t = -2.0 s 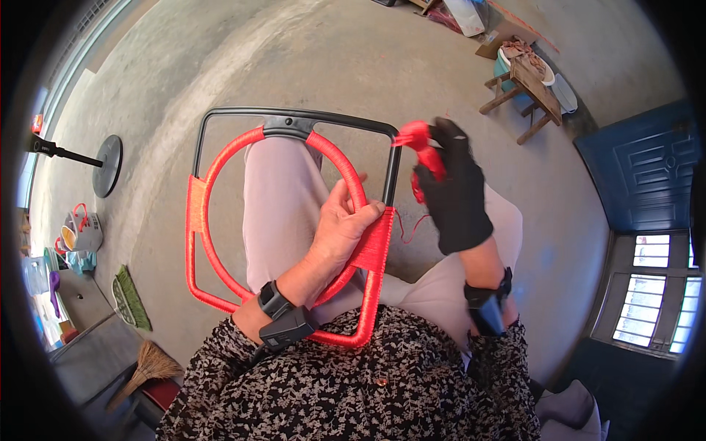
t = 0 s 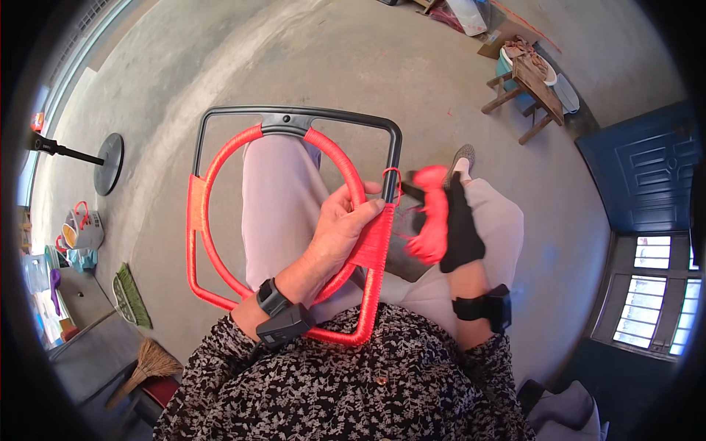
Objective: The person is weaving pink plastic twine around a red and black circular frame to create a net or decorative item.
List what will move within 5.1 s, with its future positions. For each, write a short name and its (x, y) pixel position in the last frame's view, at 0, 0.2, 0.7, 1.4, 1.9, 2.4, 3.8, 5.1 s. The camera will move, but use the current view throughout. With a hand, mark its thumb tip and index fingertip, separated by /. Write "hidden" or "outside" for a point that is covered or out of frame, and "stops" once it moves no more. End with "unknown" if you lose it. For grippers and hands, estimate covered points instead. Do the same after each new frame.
bundle of pink twine: (431, 216) (437, 231) (471, 228) (387, 169) (482, 217) (411, 234) (387, 146) (458, 196)
right hand: (457, 171)/(434, 171) (428, 216)/(419, 194) (477, 207)/(468, 197) (383, 175)/(384, 140) (497, 202)/(498, 192) (406, 216)/(401, 198) (408, 166)/(409, 143) (537, 190)/(535, 176)

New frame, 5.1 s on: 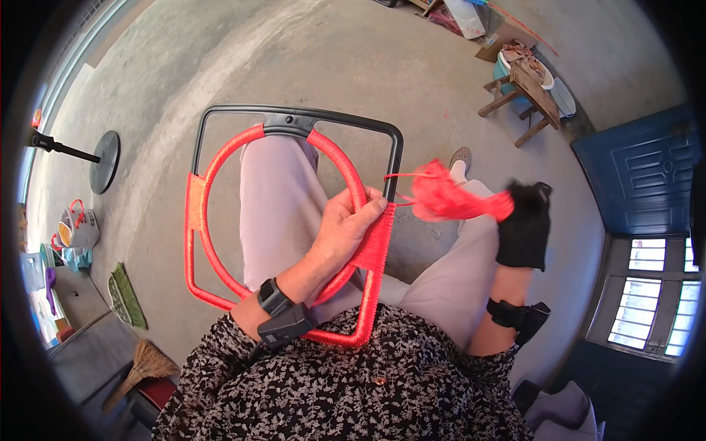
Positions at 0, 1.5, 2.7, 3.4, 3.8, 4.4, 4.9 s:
red and black frame: (291, 218) (326, 200) (288, 215) (293, 221) (295, 223) (288, 222) (414, 171)
bundle of pink twine: (455, 198) (334, 200) (435, 230) (414, 236) (434, 248) (492, 268) (497, 267)
left hand: (383, 200)/(384, 202) (266, 163)/(313, 158) (378, 203)/(380, 197) (384, 218)/(384, 222) (379, 207)/(386, 214) (379, 210)/(378, 202) (457, 253)/(447, 186)
right hand: (532, 192)/(530, 179) (333, 214)/(327, 212) (417, 221)/(410, 214) (397, 218)/(398, 225) (435, 217)/(425, 225) (503, 238)/(486, 236) (514, 245)/(504, 237)

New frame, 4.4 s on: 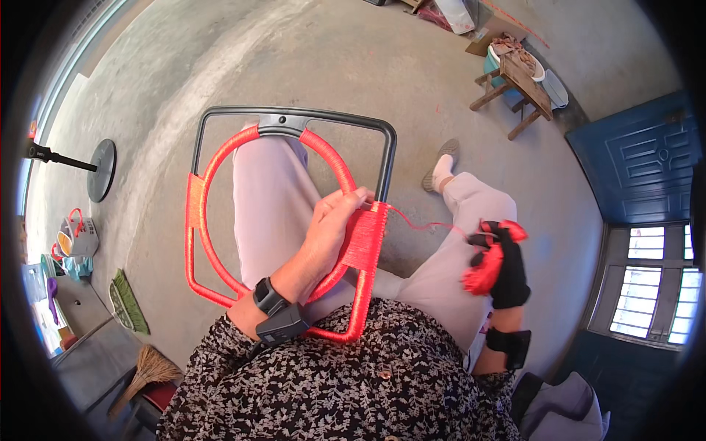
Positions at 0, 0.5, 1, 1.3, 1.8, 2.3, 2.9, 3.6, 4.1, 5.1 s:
red and black frame: (285, 217) (390, 155) (399, 199) (392, 190) (396, 198) (404, 200) (411, 203) stops
bundle of pink twine: (490, 259) (495, 258) (486, 261) (484, 260) (475, 267) (466, 266) (457, 222) (367, 217) (367, 293) (346, 142)
left hand: (374, 203)/(373, 195) (450, 240)/(439, 175) (392, 260)/(395, 195) (387, 244)/(390, 191) (393, 228)/(400, 194) (409, 230)/(409, 203) (361, 164)/(380, 197) (373, 195)/(372, 199) (356, 345)/(361, 304) (347, 177)/(343, 151)
right hand: (499, 229)/(482, 227) (510, 235)/(501, 227) (499, 237)/(494, 234) (502, 235)/(491, 231) (493, 238)/(479, 235) (479, 237)/(464, 231) (453, 205)/(460, 188) (438, 248)/(451, 211) (434, 249)/(431, 237) (467, 239)/(466, 216)

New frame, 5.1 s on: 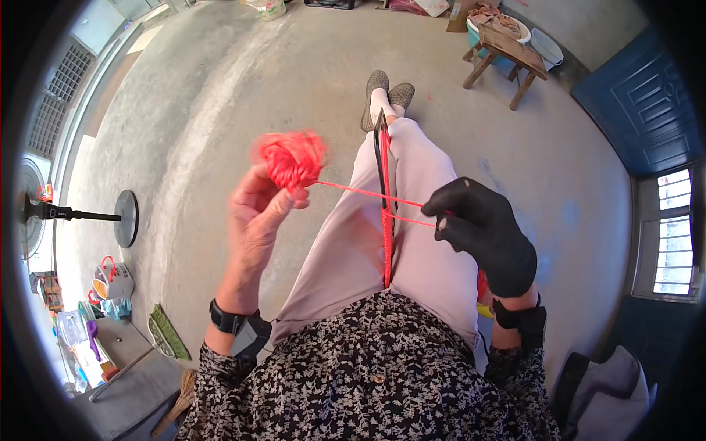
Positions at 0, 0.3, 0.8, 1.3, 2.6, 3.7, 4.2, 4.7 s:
bundle of pink twine: (291, 159) (249, 167) (376, 186) (536, 294) (435, 209) (308, 221) (206, 274) (365, 212)
left hand: (298, 191)/(293, 167) (239, 163)/(243, 156) (369, 191)/(370, 184) (392, 279)/(407, 283) (310, 234)/(328, 206) (319, 190)/(324, 178) (192, 260)/(220, 245) (390, 221)/(374, 201)
right hand: (433, 227)/(428, 203) (409, 257)/(411, 254) (393, 197)/(390, 169) (595, 232)/(563, 228) (430, 178)/(432, 171) (413, 200)/(418, 166) (385, 268)/(385, 263) unknown

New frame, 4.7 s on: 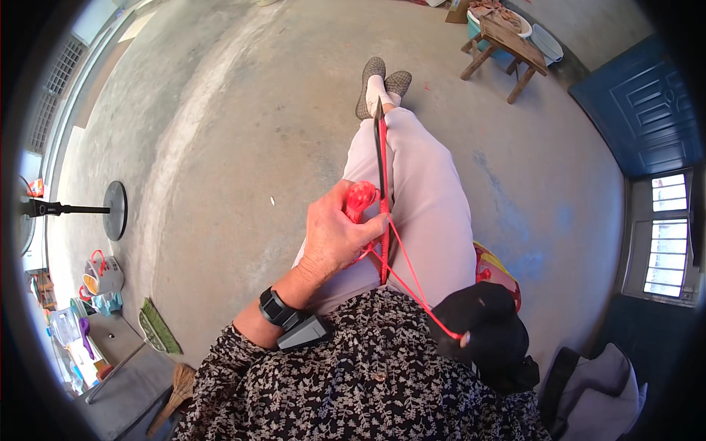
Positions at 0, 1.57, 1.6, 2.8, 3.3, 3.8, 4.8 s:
bundle of pink twine: (359, 206) (538, 258) (522, 247) (365, 171) (304, 187) (222, 321) (255, 215)
left hand: (385, 216)/(368, 194) (267, 192)/(319, 198) (266, 203)/(315, 208) (357, 178)/(362, 162) (249, 173)/(293, 157) (175, 289)/(235, 272) (272, 193)/(276, 183)

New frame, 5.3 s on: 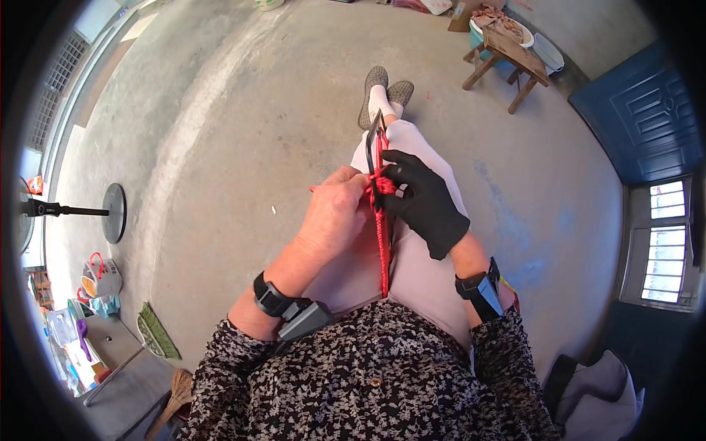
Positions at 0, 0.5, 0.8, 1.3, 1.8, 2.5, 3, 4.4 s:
bundle of pink twine: (377, 185) (462, 231) (468, 274) (434, 248) (379, 188) (281, 226) (241, 263) (451, 195)
left hand: (366, 200)/(373, 178) (368, 231)/(380, 241) (331, 207)/(353, 223) (346, 268)/(357, 278) (361, 187)/(369, 170) (265, 193)/(300, 184) (236, 280)/(239, 201) (352, 209)/(362, 205)
right hand: (383, 201)/(380, 171) (511, 211)/(492, 200) (486, 225)/(453, 231) (459, 195)/(445, 201) (401, 160)/(392, 144) (431, 201)/(434, 178) (368, 265)/(364, 250) (466, 199)/(458, 184)

